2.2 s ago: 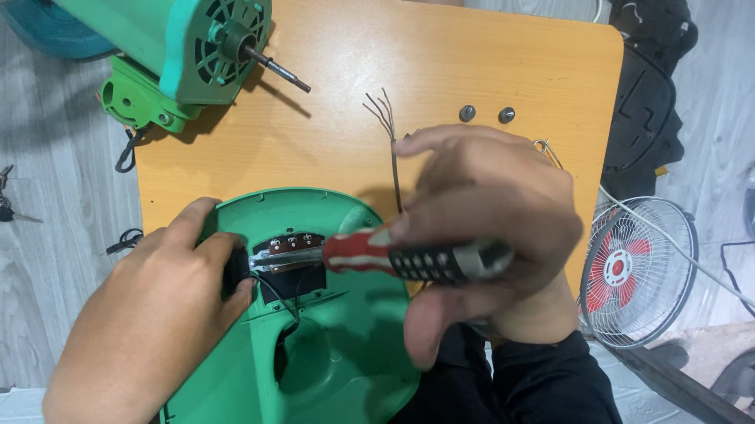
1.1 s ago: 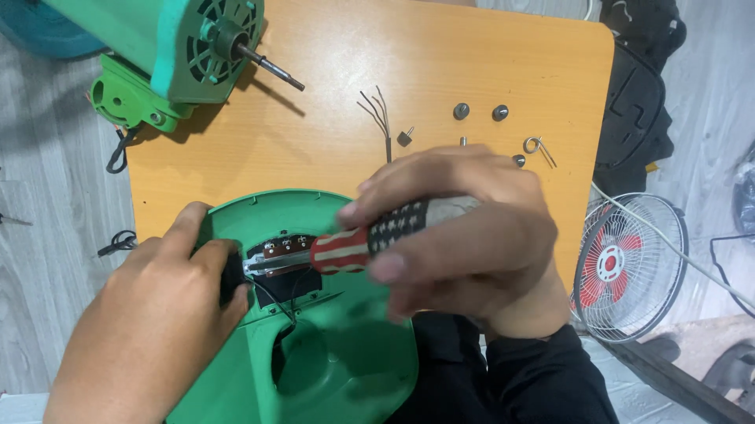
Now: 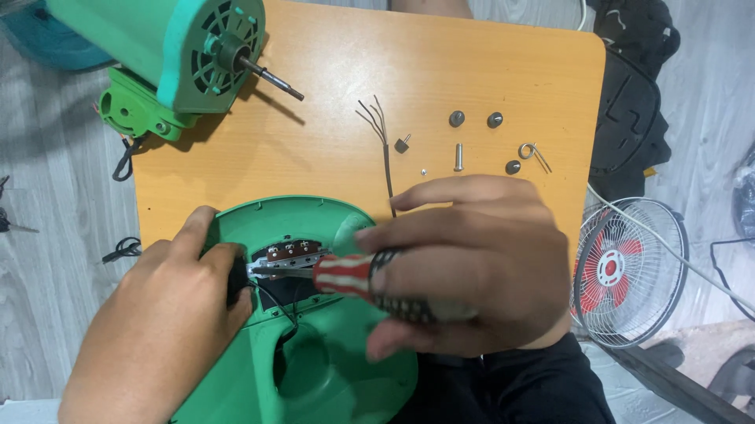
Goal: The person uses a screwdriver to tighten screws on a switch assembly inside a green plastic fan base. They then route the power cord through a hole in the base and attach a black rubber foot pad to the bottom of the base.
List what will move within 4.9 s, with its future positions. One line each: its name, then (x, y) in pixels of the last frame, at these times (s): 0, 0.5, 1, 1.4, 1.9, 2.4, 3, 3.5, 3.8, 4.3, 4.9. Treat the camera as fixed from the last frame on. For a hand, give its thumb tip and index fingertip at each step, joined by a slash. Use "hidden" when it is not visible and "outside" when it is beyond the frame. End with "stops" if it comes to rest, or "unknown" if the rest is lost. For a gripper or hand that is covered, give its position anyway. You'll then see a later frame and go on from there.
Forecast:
flag-pattern screwdriver: (354, 277) (358, 242) (367, 243) (358, 266) (355, 291) (346, 301) (353, 335) (351, 316) (358, 312) (345, 319) (379, 274)
left hand: (232, 295)/(219, 282) (233, 297)/(224, 276) (237, 297)/(225, 274) (234, 298)/(225, 276) (238, 296)/(229, 274) (236, 296)/(228, 276) (239, 297)/(232, 270) stops
right hand: (354, 340)/(382, 276) (379, 277)/(412, 251) (390, 274)/(406, 217) (357, 312)/(407, 245) (388, 333)/(393, 310) (340, 342)/(381, 298) (391, 374)/(378, 382) (356, 360)/(398, 301) (361, 357)/(408, 298) (364, 360)/(390, 354) (392, 296)/(457, 246)

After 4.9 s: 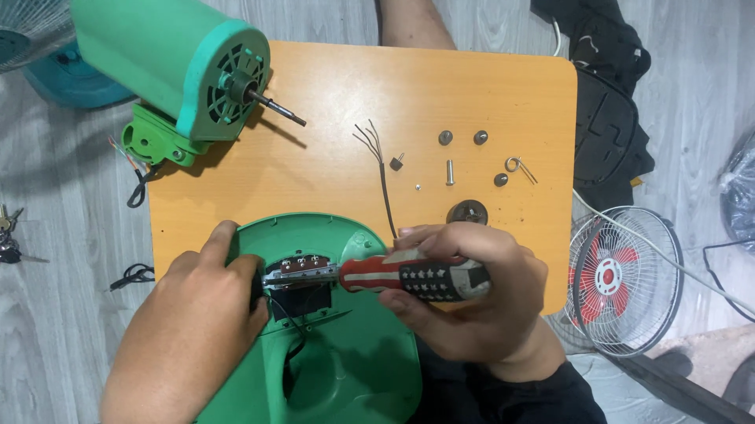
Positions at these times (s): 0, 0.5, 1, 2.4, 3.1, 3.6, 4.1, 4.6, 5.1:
flag-pattern screwdriver: (372, 274) (385, 312) (603, 239) (539, 197) (527, 257) (488, 267) (572, 273) (594, 220) (531, 188)
green plastic fan base: (300, 327) (297, 326) (296, 321) (296, 315) (309, 318) (310, 318) (302, 312) (271, 314) (254, 313)
small silver screw: (418, 187) (418, 187) (418, 187) (443, 190) (388, 279) (312, 308) hidden hidden hidden
left hand: (252, 308)/(240, 287) (252, 307)/(240, 286) (241, 301)/(245, 274) (203, 232)/(226, 215) (286, 340)/(304, 295) (303, 337)/(315, 302) (244, 325)/(262, 306) (122, 237)/(143, 255) (110, 215)/(133, 231)
right hand: (385, 295)/(437, 245) (399, 351)/(456, 307) (673, 304)/(743, 264) (611, 195)/(655, 182) (621, 241)/(654, 210) (591, 258)/(611, 219) (653, 290)/(681, 257) (595, 266)/(625, 281) (524, 233)/(542, 222)

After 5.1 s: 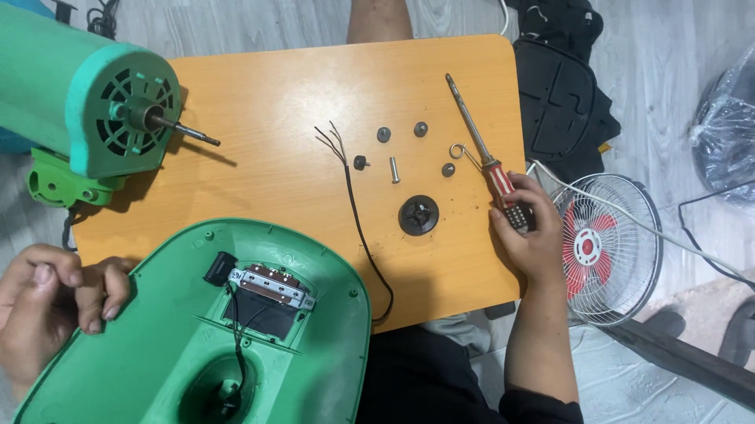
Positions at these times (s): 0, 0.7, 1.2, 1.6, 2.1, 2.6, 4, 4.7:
green plastic fan base: (224, 342) (226, 341) (218, 339) (221, 350) (228, 348) (241, 350) (270, 339) (257, 366)
black cable with stripped wire ends: (357, 224) (362, 229) (387, 282) (285, 414) outside outside outside outside
left hand: (46, 267)/(76, 279) (57, 274)/(87, 289) (31, 262)/(62, 271) (53, 254)/(73, 260) (45, 247)/(66, 252) (49, 251)/(83, 259) (190, 418)/(204, 396) outside
right hand: (492, 215)/(507, 201) (326, 148)/(329, 104) (372, 247)/(364, 246) outside outside (271, 392)/(259, 372) (288, 395)/(246, 358) (255, 409)/(231, 409)

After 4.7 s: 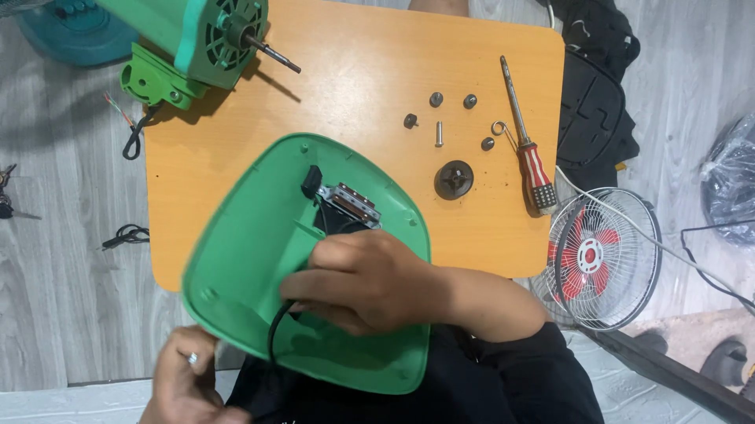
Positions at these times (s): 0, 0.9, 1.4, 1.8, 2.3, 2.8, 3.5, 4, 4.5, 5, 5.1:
green plastic fan base: (309, 261) (288, 260) (279, 266) (287, 268) (284, 263) (278, 230) (280, 217) (280, 217) (298, 201) (282, 195) (276, 190)
black cable with stripped wire ends: (274, 330) (296, 335) (290, 335) (297, 344) (293, 329) (259, 270) (269, 250) (229, 228) (267, 238) (252, 252) (249, 251)
small silver screw: (192, 358) (206, 350) (194, 363) (211, 383) (192, 358) (159, 269) (124, 285) (32, 248) (182, 336) (192, 371) hidden
left hand: (230, 409)/(208, 370) (242, 362)/(206, 369) (256, 365)/(198, 378) (253, 377)/(202, 396) (246, 360)/(196, 373) (219, 278)/(170, 294) (152, 298)/(134, 306) (99, 245)/(52, 254) (298, 394)/(197, 330) (202, 279)/(194, 257) (203, 279)/(168, 248)
right hand: (300, 300)/(285, 291) (380, 285)/(376, 278) (353, 259)/(338, 252) (338, 281)/(327, 269) (362, 273)/(350, 247) (378, 405)/(315, 329) (352, 331)/(335, 289) (333, 351)/(302, 305) (310, 379)/(297, 304) (390, 226)/(386, 206) (391, 221)/(385, 203)

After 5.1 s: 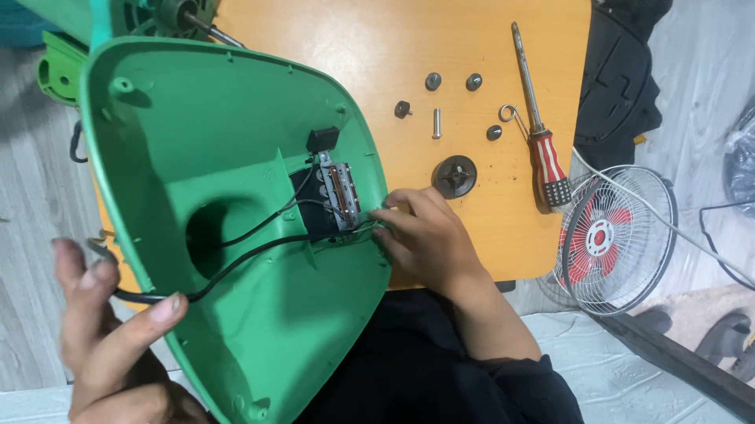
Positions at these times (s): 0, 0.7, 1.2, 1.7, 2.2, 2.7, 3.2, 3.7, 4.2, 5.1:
green plastic fan base: (236, 218) (226, 212) (237, 210) (237, 210) (237, 210) (237, 210) (241, 209) (223, 212) (219, 215) (229, 213)
black cable with stripped wire ends: (206, 289) (185, 275) (190, 254) (190, 254) (190, 254) (190, 254) (203, 258) (202, 261) (194, 274) (206, 266)
left hand: (159, 317)/(113, 289) (135, 347)/(133, 334) (209, 388)/(154, 360) (367, 360)/(385, 356) (356, 341)/(394, 318) (262, 377)/(269, 341) (301, 329)/(324, 256) (322, 393)/(286, 277) (316, 362)/(277, 297) (305, 295)/(305, 245)
right hand: (379, 232)/(372, 214) (362, 246)/(360, 233) (406, 296)/(415, 294) (376, 391)/(377, 384) (381, 356)/(381, 357) (401, 266)/(405, 256) (375, 250)/(375, 242) (367, 251)/(364, 242) (362, 251)/(359, 242) (356, 251)/(355, 242)

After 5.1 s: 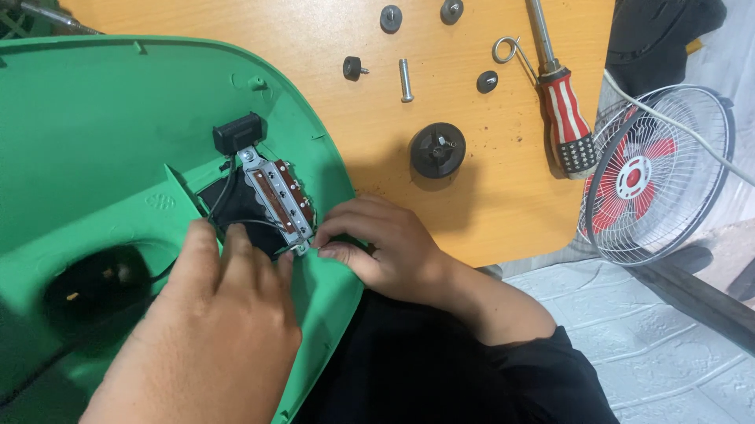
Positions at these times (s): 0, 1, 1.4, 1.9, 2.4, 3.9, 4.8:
black cable with stripped wire ends: (83, 339) (94, 327) (93, 328) (101, 324) (105, 332) (108, 338) (112, 334)
left hand: (268, 315)/(264, 251) (289, 389)/(260, 269) (287, 388)/(257, 279) (264, 335)/(266, 271) (268, 335)/(274, 268) (259, 331)/(261, 266) (270, 332)/(270, 265)
right hand: (326, 254)/(323, 244) (317, 254)/(309, 244) (312, 245)/(317, 238) (311, 244)/(311, 239) (303, 247)/(306, 239) (311, 250)/(305, 238) (313, 244)/(303, 242)

